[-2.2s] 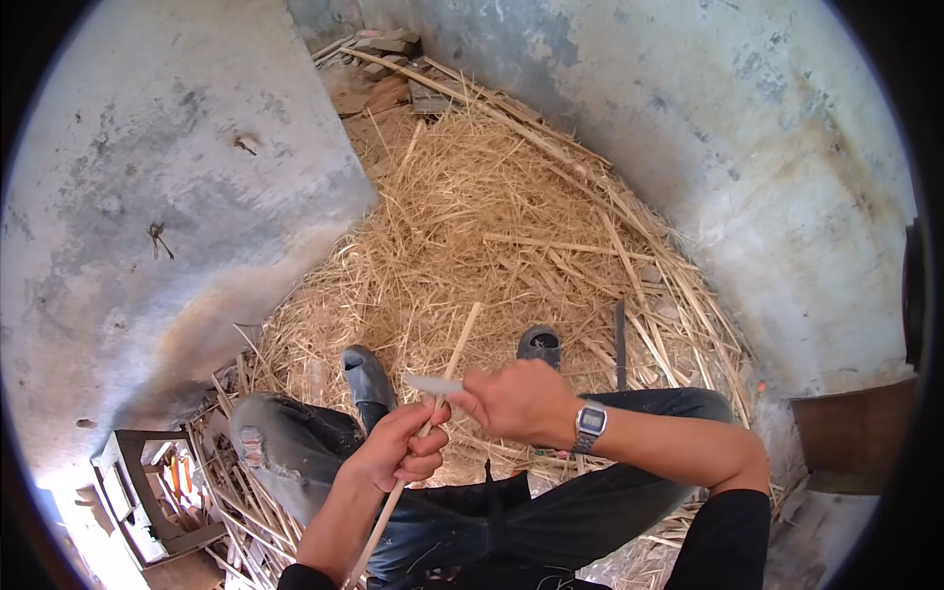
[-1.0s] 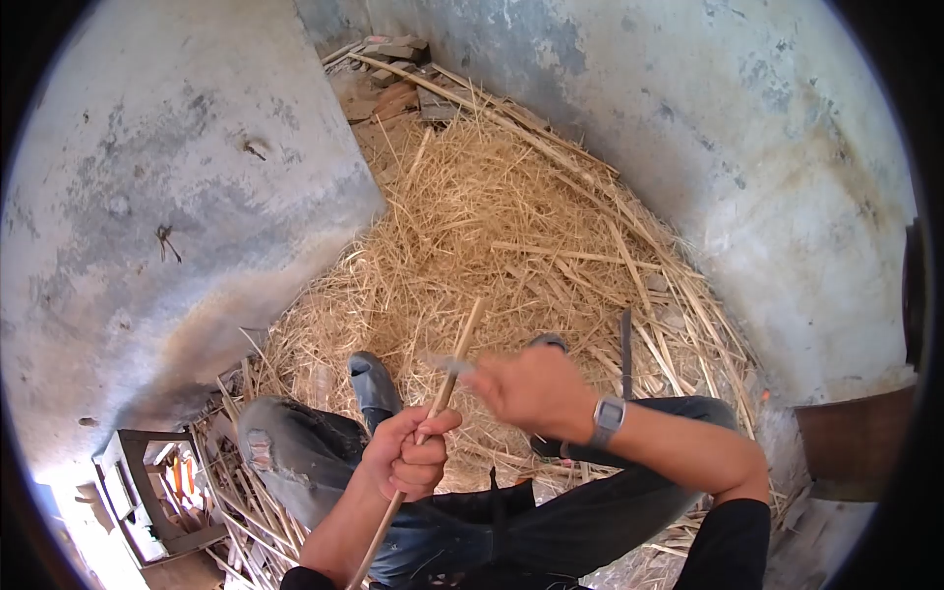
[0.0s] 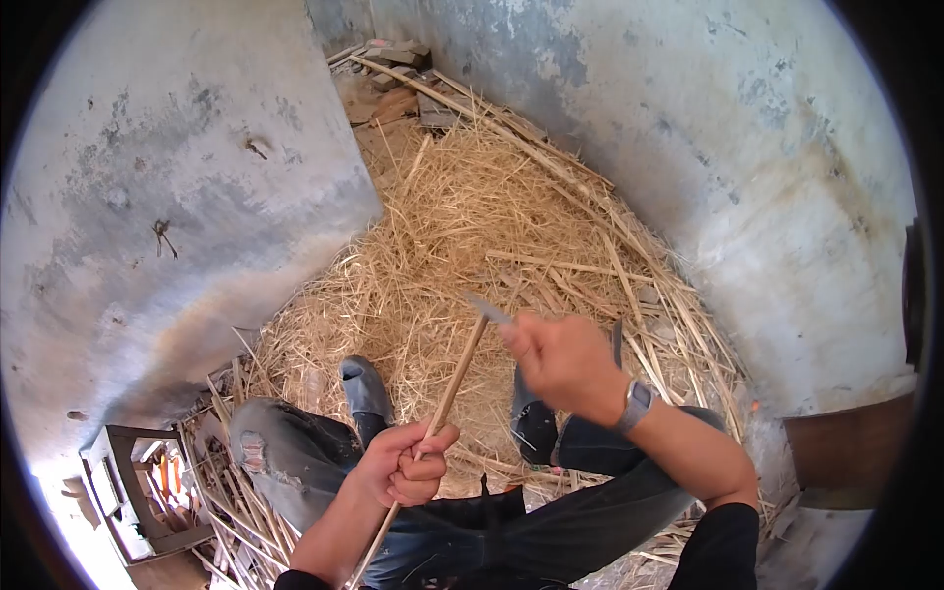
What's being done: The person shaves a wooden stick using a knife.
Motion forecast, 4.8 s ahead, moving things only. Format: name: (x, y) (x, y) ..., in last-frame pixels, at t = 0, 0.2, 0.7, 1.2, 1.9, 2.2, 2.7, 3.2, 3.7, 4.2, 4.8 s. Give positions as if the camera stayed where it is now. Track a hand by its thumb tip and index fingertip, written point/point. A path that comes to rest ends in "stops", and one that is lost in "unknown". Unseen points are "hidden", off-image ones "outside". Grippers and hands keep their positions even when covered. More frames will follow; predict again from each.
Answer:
small knife with pink handle: (504, 320) (459, 396) (457, 422) (521, 288) (479, 355) (486, 351) (471, 378) (488, 343) (469, 383) (500, 325) (495, 312)
left hand: (429, 418)/(416, 448) (429, 413)/(420, 441) (436, 417)/(433, 443) (427, 410)/(428, 441) (433, 406)/(436, 436) (436, 413)/(437, 442) (435, 408)/(444, 438) (435, 406)/(441, 438) (440, 411)/(447, 437) (436, 414)/(441, 439) (446, 420)/(449, 442)
right hand: (500, 334)/(525, 346) (460, 408)/(493, 407) (460, 415)/(491, 416) (518, 300)/(536, 322) (470, 379)/(496, 382) (478, 368)/(503, 376) (475, 377)/(506, 388) (483, 355)/(507, 358) (472, 384)/(503, 389) (495, 335)/(520, 340) (504, 325)/(523, 322)

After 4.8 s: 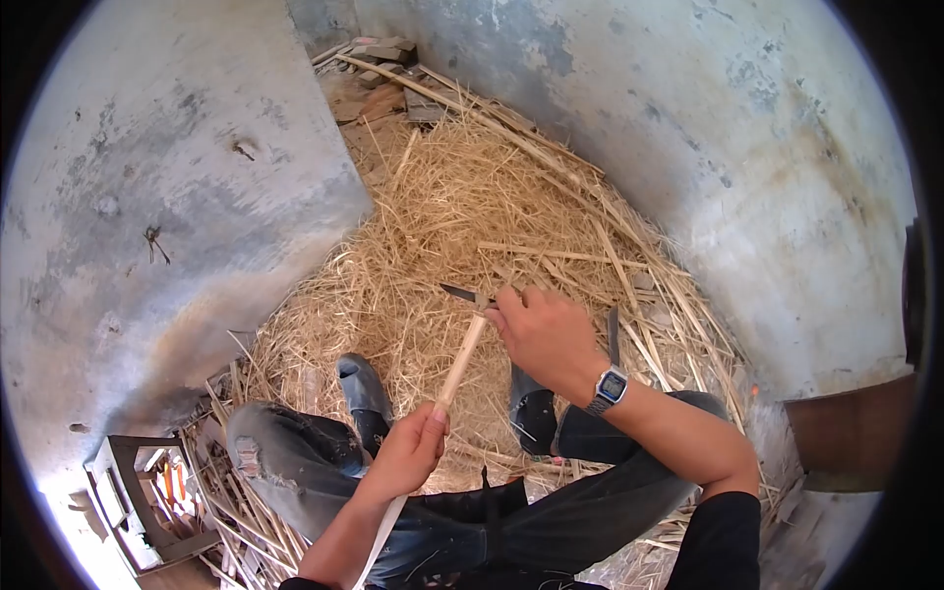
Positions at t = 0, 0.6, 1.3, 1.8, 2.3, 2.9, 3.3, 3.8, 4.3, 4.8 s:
small knife with pink handle: (485, 301) (490, 314) (459, 390) (513, 278) (469, 361) (518, 303) (514, 287) (471, 345) (525, 275) (485, 304)
left hand: (441, 412)/(445, 435) (449, 414)/(451, 435) (441, 406)/(445, 386) (441, 411)/(444, 381) (448, 407)/(448, 381) (448, 413)/(451, 388) (446, 411)/(445, 380) (442, 412)/(444, 383) (445, 412)/(452, 386) (427, 411)/(468, 399)
right hand: (495, 314)/(514, 311) (473, 347)/(496, 336) (456, 393)/(486, 397) (508, 289)/(530, 311) (465, 367)/(498, 369) (483, 319)/(511, 317) (508, 294)/(514, 301) (470, 355)/(493, 350) (525, 269)/(533, 287) (492, 313)/(517, 329)

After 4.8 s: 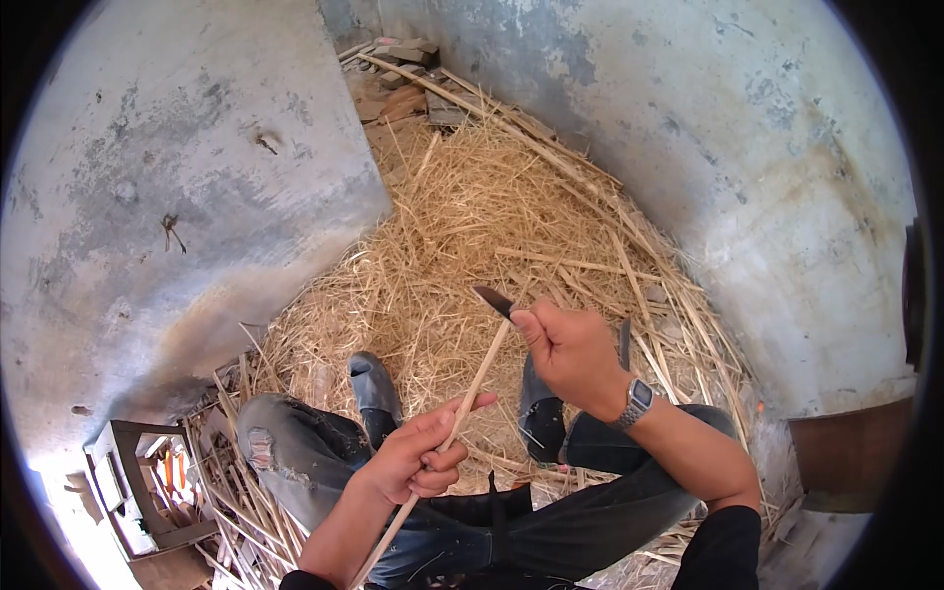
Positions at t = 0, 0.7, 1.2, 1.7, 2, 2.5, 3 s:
long thin wooden stick: (441, 448) (443, 451) (447, 450) (479, 426) (514, 398) (480, 386) (485, 382)
small knife with pink handle: (510, 310) (475, 368) (478, 365) (544, 285) (620, 227) (534, 279) (559, 258)
left hand: (446, 413)/(486, 403) (455, 410)/(433, 445) (462, 412)/(437, 445) (462, 409)/(475, 448) (486, 447)/(506, 415) (468, 433)/(472, 397) (472, 435)/(470, 399)
right hand: (517, 318)/(539, 335) (483, 374)/(507, 378) (494, 365)/(512, 371) (511, 307)/(525, 320) (608, 224)/(603, 251) (544, 284)/(552, 299) (561, 266)/(567, 286)

